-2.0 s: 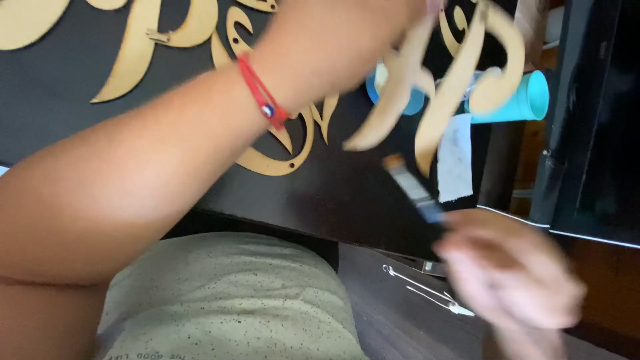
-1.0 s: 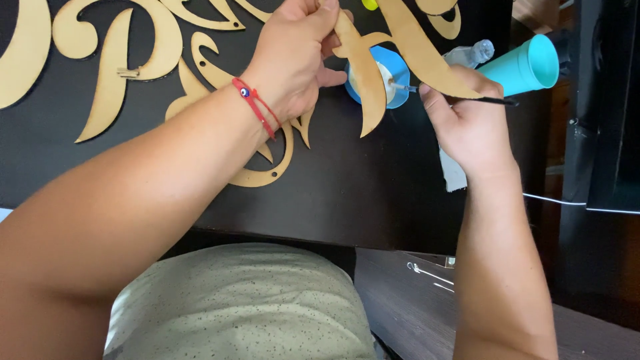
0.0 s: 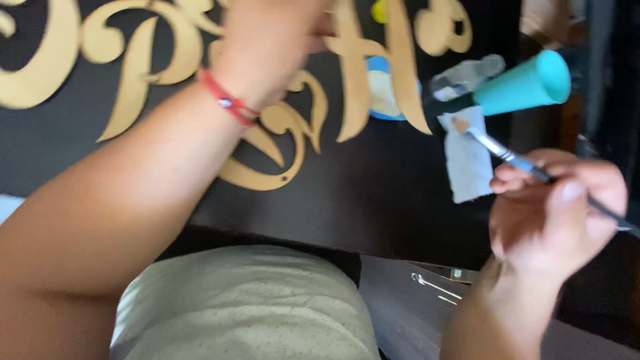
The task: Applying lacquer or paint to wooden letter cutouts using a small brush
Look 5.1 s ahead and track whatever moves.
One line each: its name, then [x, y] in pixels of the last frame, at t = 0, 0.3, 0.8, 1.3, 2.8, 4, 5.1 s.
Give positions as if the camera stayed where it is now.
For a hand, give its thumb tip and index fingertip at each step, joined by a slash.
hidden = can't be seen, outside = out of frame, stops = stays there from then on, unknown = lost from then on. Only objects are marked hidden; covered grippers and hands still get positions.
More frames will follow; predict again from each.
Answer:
wooden letter H cutout: [376, 48] [375, 74] [369, 80] [370, 93] [360, 106] [369, 117] [385, 191]
black-handled paintbrush: [550, 180] [444, 193] [440, 194] [454, 218] [425, 257] [451, 241] [519, 258]
left hand: outside/[328, 1] [353, 8]/[333, 44] outside/[338, 33] [361, 6]/[353, 37] [365, 29]/[350, 50] [387, 37]/[355, 68] [407, 145]/[394, 146]
right hand: [567, 182]/[556, 175] [418, 173]/[424, 166] [408, 170]/[417, 167] [424, 191]/[435, 191] [399, 228]/[407, 227] [417, 208]/[429, 216] [531, 264]/[514, 255]

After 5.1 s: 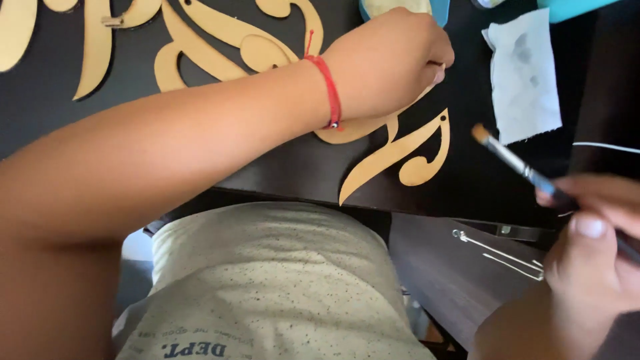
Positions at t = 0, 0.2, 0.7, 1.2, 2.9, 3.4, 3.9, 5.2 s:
wooden letter H cutout: [392, 128] [381, 126] [376, 123] stops
black-handled paintbrush: [575, 205] [588, 132] outside [512, 20] [490, 65] [498, 133] [449, 161] [453, 143]
left hand: [422, 65]/[401, 67] [396, 52]/[404, 65] [394, 41]/outside [391, 57]/outside [381, 58]/outside unknown
right hand: [592, 212]/[569, 201] [622, 147]/[593, 126] outside outside [510, 52]/[498, 62] [483, 126]/[500, 119] [427, 140]/[439, 145] [419, 121]/[428, 126]

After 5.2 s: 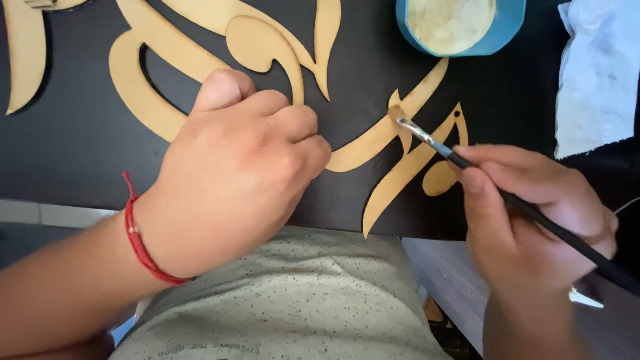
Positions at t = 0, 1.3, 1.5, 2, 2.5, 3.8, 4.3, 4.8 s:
wooden letter H cutout: [405, 138] [403, 142] [403, 141] [402, 141] [410, 143] [415, 141] [418, 140] [416, 147]
black-handled paintbrush: [510, 198] [531, 176] [524, 206] [498, 230] [485, 252] [478, 276] [475, 266] [544, 262]
left hand: [263, 132]/[271, 180] [265, 136]/[276, 179] [264, 132]/[274, 178] [252, 144]/[274, 181] [260, 158]/[290, 188] [260, 158]/[291, 192] [261, 164]/[290, 199] [259, 169]/[301, 184]
right hand: [465, 160]/[476, 167] [498, 155]/[515, 160] [489, 171]/[490, 188] [575, 275]/[486, 224] [460, 231]/[484, 224] [462, 256]/[465, 251] [457, 239]/[458, 227] [543, 263]/[523, 224]

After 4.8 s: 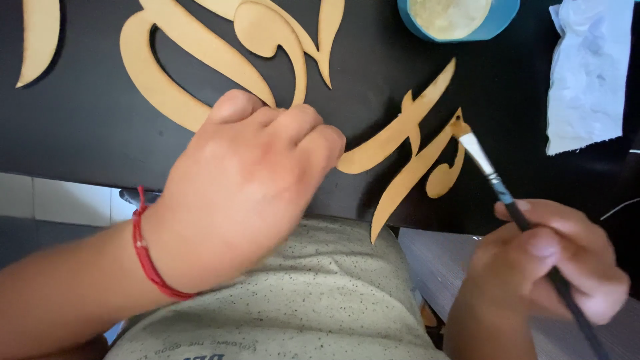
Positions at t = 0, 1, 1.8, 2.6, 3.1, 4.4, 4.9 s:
wooden letter H cutout: [414, 137] [459, 143] [422, 146] [424, 133] [365, 171] [375, 181] [379, 171]
black-handled paintbrush: [535, 245] [594, 256] [607, 160] [592, 163] [552, 209] [505, 258] [541, 228]
left hand: [264, 149]/[304, 164] [330, 151]/[361, 179] [317, 122]/[319, 146] [372, 187]/[358, 179] [396, 103]/[391, 103] [367, 161]/[360, 168] [372, 145]/[353, 165]
right hand: [534, 243]/[516, 211] [573, 222]/[579, 222] [637, 178]/[631, 160] outside/[576, 161] [538, 228]/[522, 211] [472, 236]/[473, 232] [513, 198]/[519, 197]

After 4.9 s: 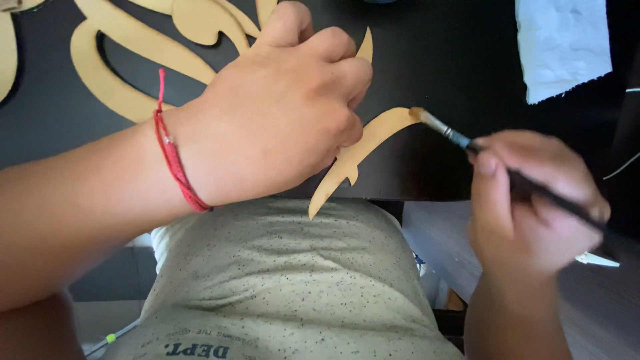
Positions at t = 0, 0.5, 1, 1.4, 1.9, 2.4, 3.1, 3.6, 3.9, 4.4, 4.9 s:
wooden letter H cutout: [345, 145] [344, 143] [344, 143] [343, 144] [344, 142] [345, 145] [343, 145] [339, 147] [339, 150] [348, 116] [346, 107]
black-handled paintbrush: [515, 177] [517, 197] [527, 185] [505, 191] [504, 185] [510, 160] [521, 158] [464, 216] [494, 209] outside outside
left hand: [334, 119]/[318, 143] [291, 110]/[298, 152] [297, 106]/[293, 154] [290, 108]/[294, 156] [297, 111]/[293, 156] [291, 111]/[292, 157] [293, 111]/[292, 156] [312, 122]/[299, 152] [320, 116]/[304, 153] [326, 92]/[324, 121] [345, 88]/[336, 111]
right hand: [483, 150]/[488, 148] [485, 171]/[501, 166] [498, 155]/[509, 158] [555, 226]/[509, 182] [465, 154]/[469, 143] [474, 139]/[485, 142] [494, 133]/[487, 142] [429, 182]/[431, 188] [468, 184]/[477, 191] outside outside

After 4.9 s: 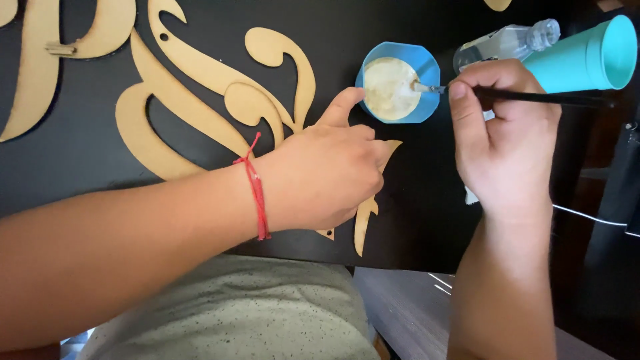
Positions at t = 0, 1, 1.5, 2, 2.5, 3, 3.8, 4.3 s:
black-handled paintbrush: [510, 95] [536, 149] [470, 300] [452, 306] [457, 269] [452, 232] [465, 260] [457, 257]
left hand: [361, 177]/[348, 190] [349, 169]/[347, 186] [354, 164]/[332, 186] [343, 161]/[331, 180] [348, 165]/[334, 175] [345, 172]/[335, 178] [337, 164]/[330, 180] [341, 170]/[336, 178]
right hand: [461, 79]/[461, 85] [555, 143]/[540, 145] [448, 283]/[460, 280] [422, 284]/[433, 280] [444, 260]/[448, 256] [449, 232]/[453, 224] [474, 266]/[472, 263] [460, 256]/[463, 254]

